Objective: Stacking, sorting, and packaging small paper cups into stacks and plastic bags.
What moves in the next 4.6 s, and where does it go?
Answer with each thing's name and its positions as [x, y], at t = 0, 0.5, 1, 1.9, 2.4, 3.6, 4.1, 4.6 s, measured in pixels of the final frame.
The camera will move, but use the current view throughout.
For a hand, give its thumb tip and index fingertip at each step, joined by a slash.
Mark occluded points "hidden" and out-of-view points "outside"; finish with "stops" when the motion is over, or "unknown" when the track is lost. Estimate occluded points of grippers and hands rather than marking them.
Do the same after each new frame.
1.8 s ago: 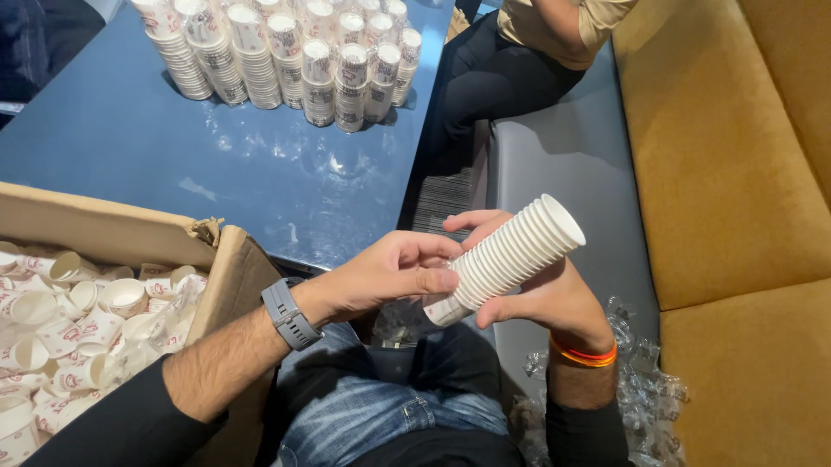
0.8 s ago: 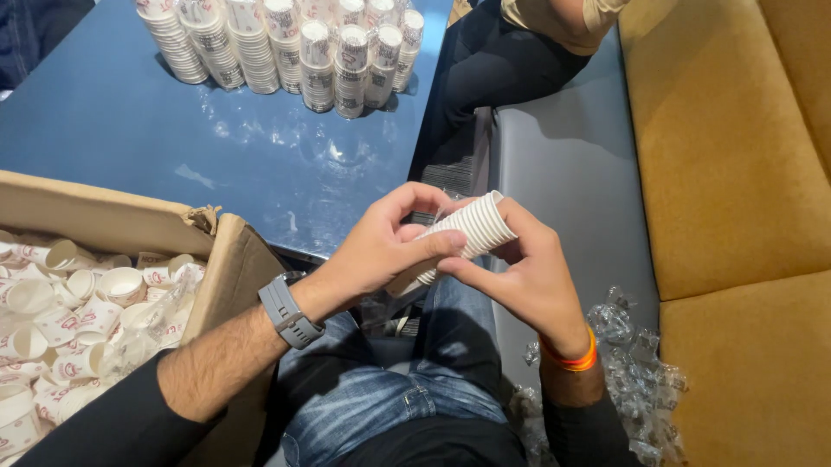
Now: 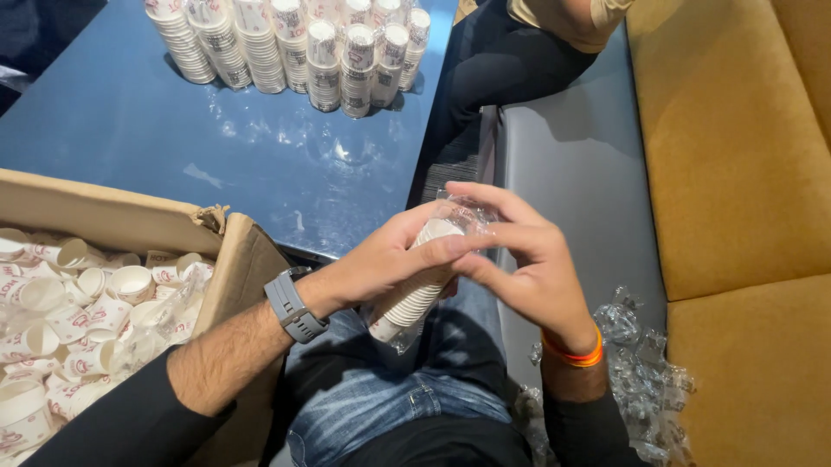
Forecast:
tall stack of white paper cups: [418, 279] [420, 270] [433, 261] [432, 238] [415, 237] [401, 218] [408, 142] [276, 94]
clear plastic sleeve: [428, 266] [425, 254] [437, 249] [436, 234] [417, 234] [401, 218] [408, 142] [276, 94]
left hand: [459, 246]/[476, 235] [455, 291]/[465, 267] [446, 279]/[447, 233] [430, 262]/[437, 199] [437, 258]/[426, 212] [431, 225]/[405, 182] [384, 178]/[345, 173] [399, 298]/[385, 287]
right hand: [452, 269]/[454, 243] [463, 247]/[475, 218] [452, 248]/[448, 235] [450, 232]/[455, 217] [428, 293]/[437, 214] [399, 263]/[445, 189] [419, 169]/[446, 122] [267, 95]/[263, 41]

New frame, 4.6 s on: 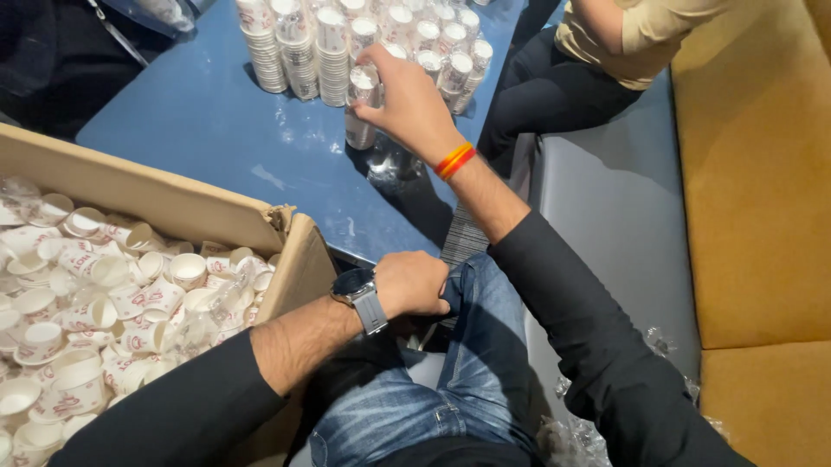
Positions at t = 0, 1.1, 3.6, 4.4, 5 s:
tall stack of white paper cups: [362, 106] outside hidden hidden hidden
clear plastic sleeve: [362, 106] outside hidden hidden hidden
short stack of printed paper cups: hidden hidden hidden [424, 176] [384, 148]
small stack of white paper cups: hidden hidden hidden [489, 174] [420, 155]
left hand: [444, 311]/[430, 298] [456, 291]/[448, 276] unknown
right hand: [354, 106]/[361, 59] outside [499, 421]/[501, 408] [487, 199]/[503, 163] [432, 154]/[426, 130]

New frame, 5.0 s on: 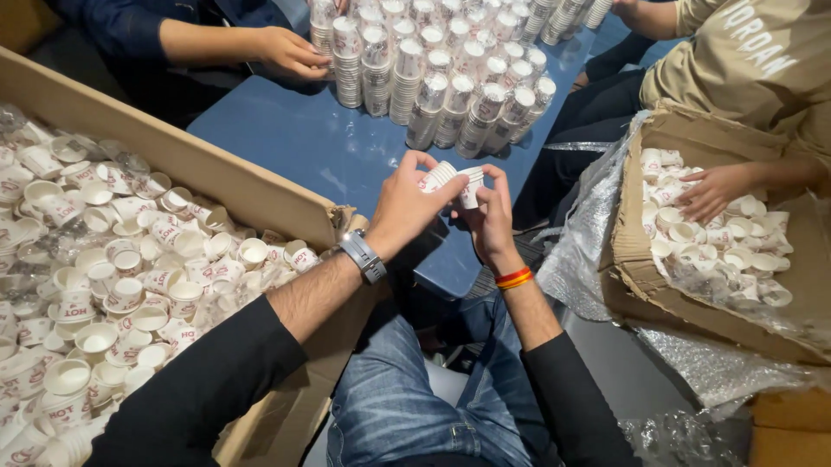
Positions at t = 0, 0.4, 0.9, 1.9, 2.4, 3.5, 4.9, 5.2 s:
short stack of printed paper cups: [438, 178] [472, 181] [452, 177] [442, 168] [435, 157] [439, 160] [449, 163] [432, 154]
printed paper cup: hidden hidden hidden hidden [499, 182] [466, 207] hidden hidden
left hand: [460, 178]/[433, 167] [475, 185]/[458, 183] [473, 178]/[461, 187] [468, 168]/[447, 166] [462, 154]/[456, 166] [461, 168]/[451, 149] [467, 169]/[464, 149] [461, 161]/[456, 142]
right hand: [482, 187]/[479, 164] [486, 187]/[481, 181] [473, 188]/[452, 175] [463, 222]/[473, 200] [516, 192]/[515, 185] [482, 213]/[486, 190] [477, 209]/[482, 181] [504, 192]/[506, 180]

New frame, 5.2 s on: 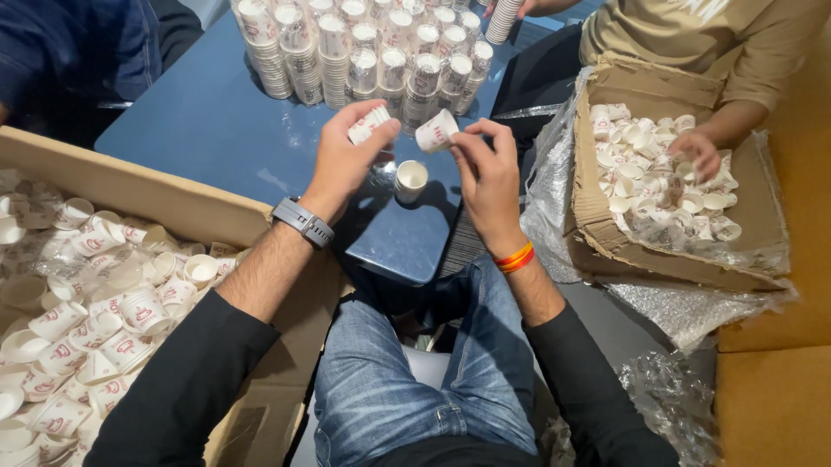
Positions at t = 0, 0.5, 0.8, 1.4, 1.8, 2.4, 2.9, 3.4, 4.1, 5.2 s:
short stack of printed paper cups: [369, 126] [398, 141] [365, 121] [401, 141] [383, 126] [404, 145] hidden hidden hidden hidden
growing stack of paper cups: [410, 182] [410, 182] [410, 182] [410, 182] [410, 182] [409, 183] [420, 183] [428, 186] [428, 188] [427, 180]
printed paper cup: [436, 131] [411, 175] hidden hidden hidden hidden hidden hidden hidden hidden
printed paper cup: hidden hidden hidden hidden [446, 127] [410, 174] hidden hidden hidden hidden
few nested paper cups: hidden hidden hidden hidden hidden hidden hidden hidden [127, 264] [455, 215]
left hand: [399, 129]/[393, 109] [415, 146]/[414, 124] [392, 120]/[381, 99] [416, 153]/[417, 131] [411, 138]/[399, 105] [418, 153]/[407, 127] [418, 192]/[407, 140] [125, 281]/[110, 267] [126, 273]/[79, 272] [452, 210]/[453, 194]
right hand: [449, 155]/[449, 142] [433, 162]/[431, 144] [440, 172]/[432, 155] [430, 169]/[431, 149] [460, 149]/[458, 134] [404, 199]/[431, 140] [402, 199]/[419, 165] [408, 200]/[426, 171] [410, 203]/[428, 172] [481, 204]/[478, 195]

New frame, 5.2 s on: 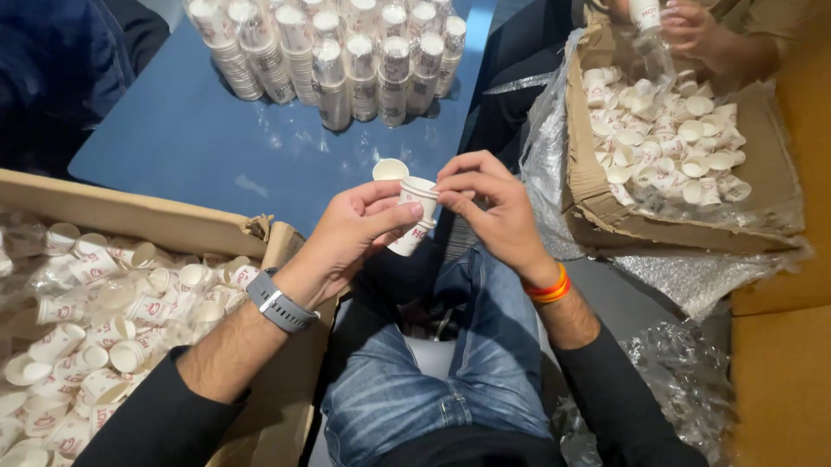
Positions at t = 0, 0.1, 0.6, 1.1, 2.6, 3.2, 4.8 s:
few nested paper cups: [413, 214] [411, 212] [391, 219] [384, 224] [389, 240] [396, 240] [392, 174]
left hand: [411, 208]/[415, 189] [410, 209]/[418, 187] [400, 248]/[389, 206] [374, 262]/[357, 216] [382, 211]/[375, 212] [349, 225]/[344, 216] [351, 189]/[360, 174]
right hand: [443, 199]/[439, 189] [440, 204]/[435, 195] [411, 236]/[406, 222] [406, 236]/[400, 223] [438, 245]/[438, 233] [407, 263]/[404, 251] [413, 183]/[405, 167]

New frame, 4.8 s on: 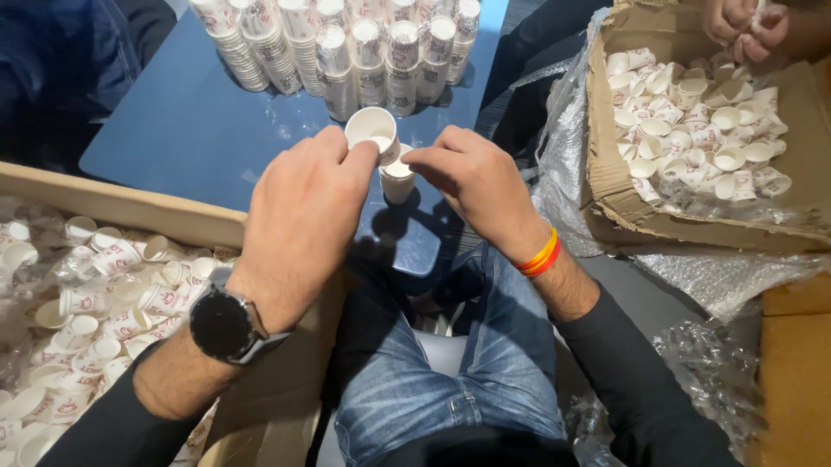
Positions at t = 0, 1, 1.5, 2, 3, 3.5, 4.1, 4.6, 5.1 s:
white paper cup: [371, 134] [385, 156] [385, 156] [385, 156] [385, 156] [385, 156] [385, 156] hidden hidden
handful of printed paper cups: hidden hidden hidden [2, 302] [397, 217] [405, 236] [397, 227] stops
paper cup with red logo: hidden hidden hidden hidden [440, 202] [423, 229] [405, 133] [384, 148] [384, 148]
right hand: [422, 170]/[413, 153] [472, 284]/[469, 274] [462, 289]/[456, 277] [448, 293]/[441, 277] [459, 222]/[463, 207] [446, 254]/[443, 237] [415, 157]/[410, 141] [413, 197]/[412, 179] [401, 182]/[398, 161]

